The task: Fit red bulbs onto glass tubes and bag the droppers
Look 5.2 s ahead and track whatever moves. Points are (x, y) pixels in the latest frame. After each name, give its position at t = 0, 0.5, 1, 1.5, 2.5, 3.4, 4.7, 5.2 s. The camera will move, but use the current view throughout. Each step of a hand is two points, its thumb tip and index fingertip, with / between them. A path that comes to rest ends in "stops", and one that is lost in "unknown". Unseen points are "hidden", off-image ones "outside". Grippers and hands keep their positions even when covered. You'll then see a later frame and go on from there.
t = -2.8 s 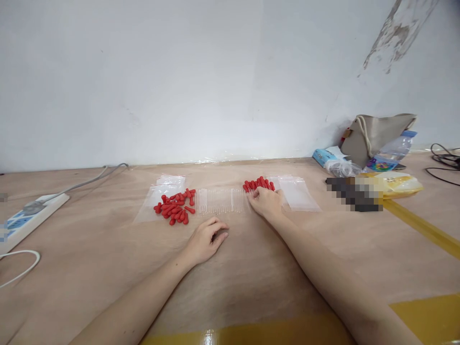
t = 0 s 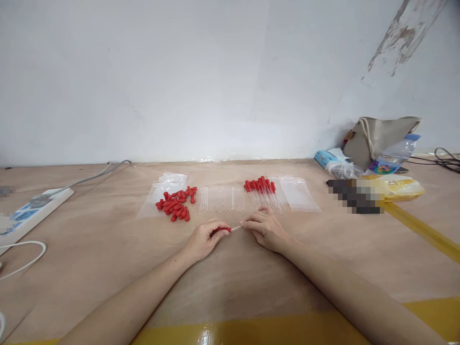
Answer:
clear glass tube: (241, 226) (239, 226) (240, 230) (238, 234) (259, 199) hidden hidden hidden
red rubber bulb: (225, 229) (224, 227) (222, 233) (223, 236) (256, 187) hidden hidden hidden
clear glass tube: hidden hidden hidden hidden hidden (244, 197) (251, 205) (239, 218)
left hand: (227, 230)/(231, 232) (227, 229)/(230, 231) (229, 233)/(230, 235) (230, 237)/(230, 239) (224, 230)/(228, 228) (225, 231)/(229, 228) (193, 204)/(193, 206) (216, 215)/(220, 213)
right hand: (252, 224)/(242, 228) (250, 225)/(240, 226) (249, 228)/(242, 230) (241, 232)/(243, 241) (259, 189)/(264, 199) (245, 199)/(248, 205) (256, 212)/(256, 212) (253, 220)/(244, 216)

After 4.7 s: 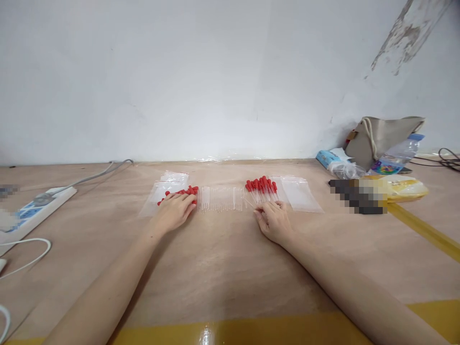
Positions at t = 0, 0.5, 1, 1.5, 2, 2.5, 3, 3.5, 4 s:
clear glass tube: (252, 205) (241, 218) (237, 220) (238, 222) (238, 225) (238, 227) (237, 227) (272, 194) hidden
red rubber bulb: hidden (218, 218) (220, 219) (223, 221) (222, 225) (223, 228) (223, 227) (269, 184) hidden
left hand: (194, 204)/(195, 205) (218, 215)/(221, 212) (225, 222)/(219, 219) (226, 223)/(228, 225) (226, 226)/(229, 225) (227, 231)/(229, 231) (227, 230)/(230, 228) stops
right hand: (258, 211)/(257, 212) (255, 219)/(245, 215) (247, 225)/(245, 224) (246, 227)/(247, 229) (247, 227)/(244, 228) (246, 228)/(244, 230) (243, 228)/(244, 232) (268, 190)/(268, 196) (258, 190)/(260, 194)

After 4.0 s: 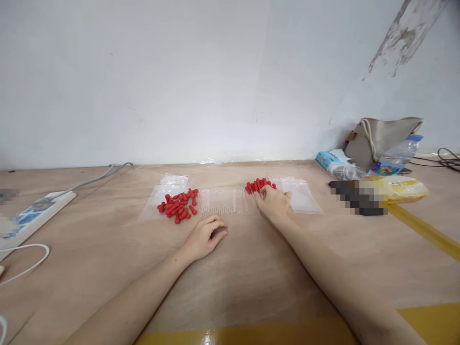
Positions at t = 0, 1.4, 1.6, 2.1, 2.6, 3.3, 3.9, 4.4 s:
clear glass tube: hidden (252, 209) (248, 217) (240, 224) (241, 231) (239, 235) (254, 206) (247, 200)
red rubber bulb: hidden (206, 205) (225, 229) (223, 223) (227, 233) (224, 237) (246, 195) (244, 190)
left hand: (225, 232)/(229, 229) (204, 211)/(207, 202) (220, 228)/(228, 222) (225, 226)/(225, 225) (229, 233)/(231, 235) (231, 238)/(231, 239) (221, 229)/(225, 216) (221, 230)/(227, 227)
right hand: (258, 192)/(261, 196) (258, 214)/(255, 213) (255, 220)/(254, 220) (247, 227)/(246, 228) (246, 230)/(242, 232) (240, 233)/(239, 236) (255, 210)/(255, 214) (247, 195)/(248, 199)

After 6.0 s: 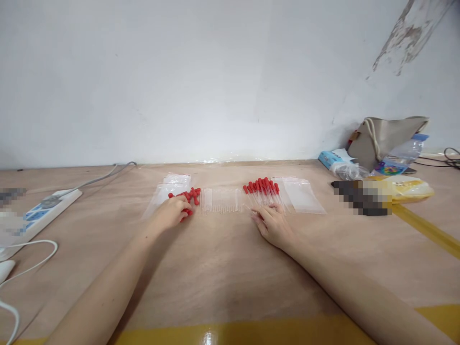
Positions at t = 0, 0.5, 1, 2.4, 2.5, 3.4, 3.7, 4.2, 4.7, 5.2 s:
clear glass tube: (254, 211) (254, 211) (245, 219) (240, 227) (243, 228) hidden hidden hidden hidden hidden
red rubber bulb: hidden hidden (224, 218) (226, 227) (227, 223) (257, 187) hidden hidden hidden hidden
clear glass tube: hidden hidden hidden hidden hidden hidden (242, 199) (243, 192) (265, 203) (248, 220)
right hand: (256, 216)/(252, 212) (256, 215)/(251, 212) (251, 222)/(245, 220) (242, 229)/(240, 231) (245, 226)/(245, 230) (253, 191)/(257, 197) (244, 198)/(247, 201) (247, 195)/(247, 200) (268, 207)/(264, 202) (255, 223)/(252, 224)

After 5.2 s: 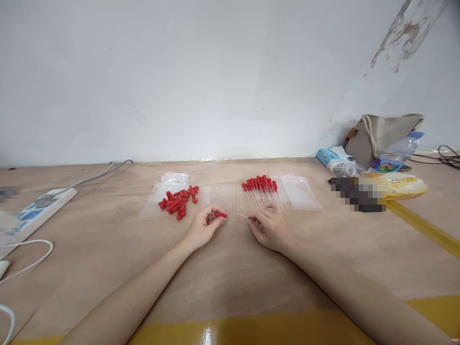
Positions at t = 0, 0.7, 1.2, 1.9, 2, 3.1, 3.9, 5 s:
clear glass tube: (247, 218) (241, 220) (242, 226) (241, 229) (241, 228) (257, 197) hidden hidden
red rubber bulb: (221, 215) (225, 217) (225, 227) (224, 231) (224, 229) (254, 184) hidden hidden
clear glass tube: hidden hidden hidden hidden hidden hidden (239, 196) (250, 214)
left hand: (225, 217)/(223, 212) (229, 221)/(229, 213) (231, 230)/(233, 230) (232, 232)/(235, 232) (231, 231)/(235, 230) (228, 229)/(231, 225) (221, 221)/(223, 218) (204, 204)/(207, 199)
right hand: (253, 221)/(250, 221) (248, 224)/(245, 225) (251, 225)/(244, 228) (243, 229)/(239, 230) (243, 229)/(240, 230) (257, 189)/(259, 191) (242, 194)/(244, 199) (255, 218)/(250, 215)

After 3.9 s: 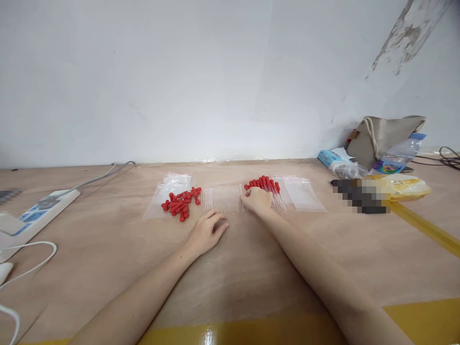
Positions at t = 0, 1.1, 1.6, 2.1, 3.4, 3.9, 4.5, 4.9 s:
clear glass tube: (242, 197) (254, 215) (246, 221) (245, 223) (245, 228) (254, 198) hidden hidden
red rubber bulb: hidden (211, 204) (229, 219) (229, 220) (230, 223) (251, 187) hidden hidden
left hand: (225, 222)/(227, 220) (208, 206)/(210, 200) (228, 221)/(233, 220) (230, 223)/(234, 221) (228, 225)/(234, 217) (226, 227)/(230, 224) stops
right hand: (245, 196)/(247, 200) (259, 219)/(253, 216) (251, 225)/(246, 222) (250, 228)/(245, 226) (246, 226)/(248, 231) (252, 191)/(256, 199) (250, 193)/(256, 200) (244, 196)/(246, 199)

